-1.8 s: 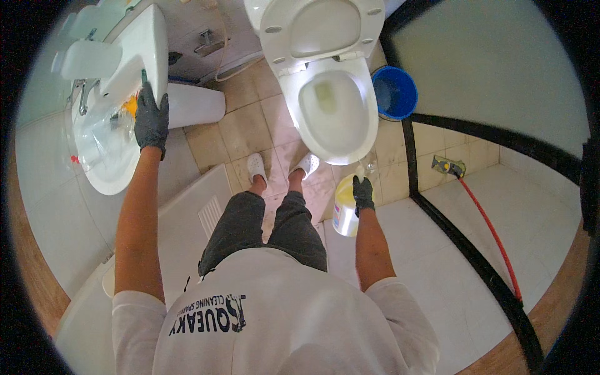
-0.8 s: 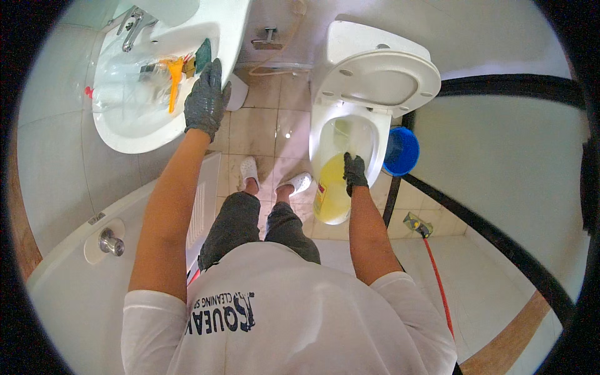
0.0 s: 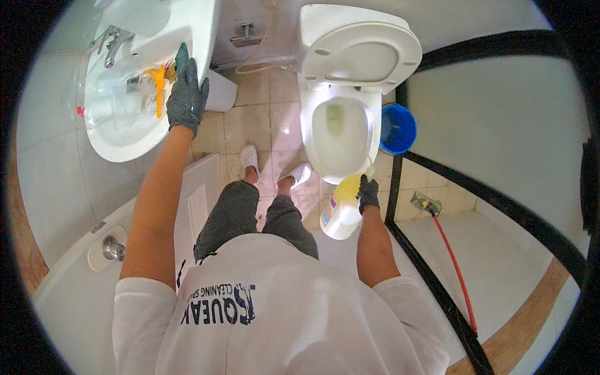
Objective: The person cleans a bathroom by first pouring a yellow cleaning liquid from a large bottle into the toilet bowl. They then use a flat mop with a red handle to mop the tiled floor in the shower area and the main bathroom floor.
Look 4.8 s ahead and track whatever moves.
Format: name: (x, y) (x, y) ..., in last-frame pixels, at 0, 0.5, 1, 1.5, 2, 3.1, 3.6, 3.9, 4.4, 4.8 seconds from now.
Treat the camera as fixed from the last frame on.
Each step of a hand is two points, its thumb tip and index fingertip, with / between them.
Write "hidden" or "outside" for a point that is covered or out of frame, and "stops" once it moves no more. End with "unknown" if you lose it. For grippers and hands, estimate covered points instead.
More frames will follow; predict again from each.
large bottle of yellow cleaning liquid: (344, 205) (325, 214) (322, 175) (347, 179) (333, 231) (313, 247) (334, 253) (338, 251) (355, 224) (367, 148)
white toilet lid with seat: (361, 56) (361, 56) (361, 56) (361, 56) (361, 56) (375, 110) (334, 127) (335, 129) (352, 135) (352, 135)
left hand: (204, 83)/(191, 63) (202, 81)/(187, 52) (202, 79)/(188, 55) (200, 74)/(181, 57) (227, 42)/(212, 13) (340, 135)/(350, 118) (322, 206)/(328, 189) (321, 204)/(327, 190) (314, 175)/(309, 170) (229, 139)/(242, 125)
right hand: (363, 173)/(362, 181) (323, 189)/(327, 191) (318, 141)/(323, 147) (360, 157)/(364, 161) (334, 219)/(340, 217) (326, 246)/(324, 247) (346, 257)/(343, 257) (349, 259)/(347, 259) (371, 224)/(372, 222) (392, 150)/(392, 147)

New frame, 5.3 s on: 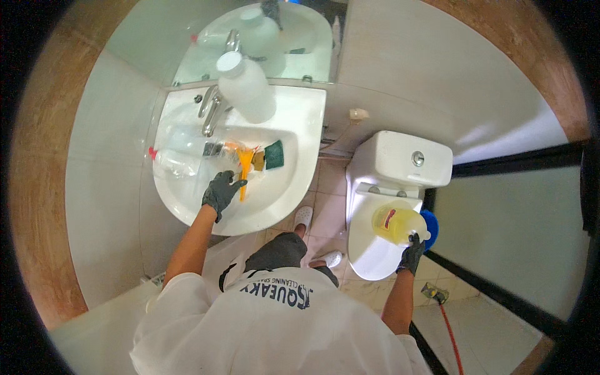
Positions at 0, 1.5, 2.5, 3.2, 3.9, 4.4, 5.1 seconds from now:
large bottle of yellow cleaning liquid: (399, 223) (404, 236) (404, 236) (404, 236) hidden hidden hidden
flat mop with red handle: (451, 336) (451, 336) (448, 354) (454, 347) (448, 348) (456, 345) (445, 347)
left hand: (244, 183)/(232, 176) (344, 209)/(353, 197) (465, 320)/(468, 317) (516, 285)/(515, 280) (551, 191)/(554, 181) (550, 184)/(547, 176) (545, 176)/(545, 173)
right hand: (416, 234)/(417, 230) (402, 291)/(406, 292) (469, 359)/(456, 360) (476, 346)/(474, 346) (468, 355)/(467, 355) (476, 353)/(474, 353) (462, 357)/(461, 356)

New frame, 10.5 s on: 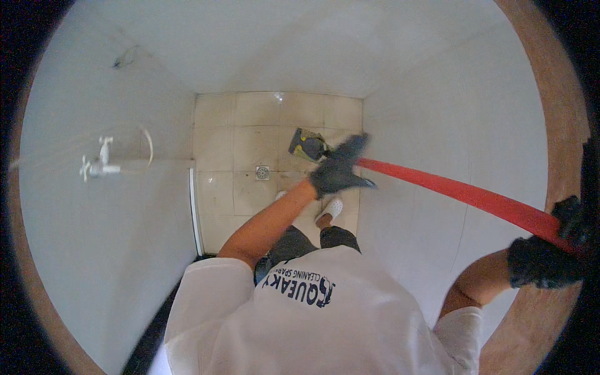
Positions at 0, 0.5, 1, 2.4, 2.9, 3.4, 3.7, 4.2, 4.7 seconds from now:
flat mop with red handle: (441, 186) (416, 141) (403, 116) (329, 147) (443, 145) (430, 146) (405, 152) (415, 158) (414, 138)
left hand: (371, 185)/(367, 138) (409, 135)/(401, 129) (400, 113)/(391, 105) (325, 142)/(316, 141) (437, 142)/(434, 137) (427, 151)/(421, 142) (404, 156)/(395, 148) (423, 151)/(416, 147) (417, 138)/(416, 132)

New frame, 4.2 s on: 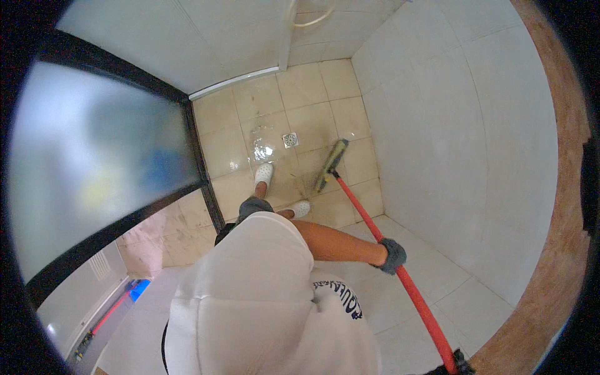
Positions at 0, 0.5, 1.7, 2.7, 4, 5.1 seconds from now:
flat mop with red handle: (396, 264) (395, 260) (370, 177) (393, 213) (277, 220) (202, 244)
left hand: (389, 271)/(389, 264) (384, 264)/(389, 262) (373, 174)/(369, 168) (387, 214)/(392, 213) (293, 192)/(289, 185) (223, 208)/(224, 202)
right hand: outside/(464, 360) (453, 330)/(447, 322) (461, 236)/(441, 246) (455, 279)/(444, 279) (312, 334)/(324, 332) (201, 325)/(202, 322)

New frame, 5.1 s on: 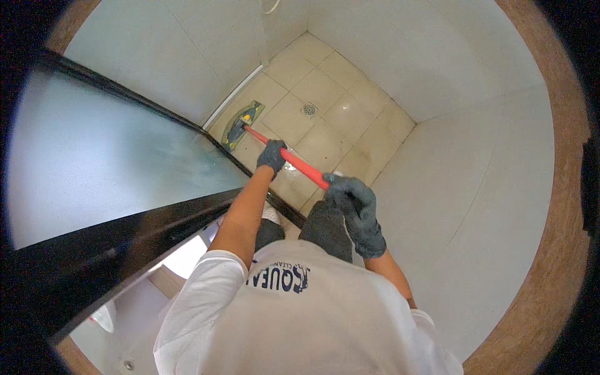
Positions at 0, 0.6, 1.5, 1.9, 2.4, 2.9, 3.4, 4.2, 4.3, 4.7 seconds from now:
flat mop with red handle: (292, 159) (276, 177) (297, 212) (298, 194) (286, 157) (261, 170) (281, 206) (281, 152) (278, 159) (292, 202)
left hand: (292, 152)/(289, 147) (302, 184)/(299, 176) (313, 224)/(318, 219) (313, 208)/(317, 204) (301, 166)/(303, 165) (285, 186)/(290, 182) (297, 222)/(301, 219) (291, 155)/(294, 153) (292, 168)/(296, 167) (303, 213)/(309, 209)
right hand: (341, 193)/(340, 186) (222, 240)/(224, 226) (242, 260)/(244, 259) (244, 232)/(239, 235) (248, 189)/(243, 193) (179, 228)/(185, 235) (219, 250)/(219, 254) (260, 200)/(256, 201) (244, 226)/(242, 231) (237, 253)/(236, 254)

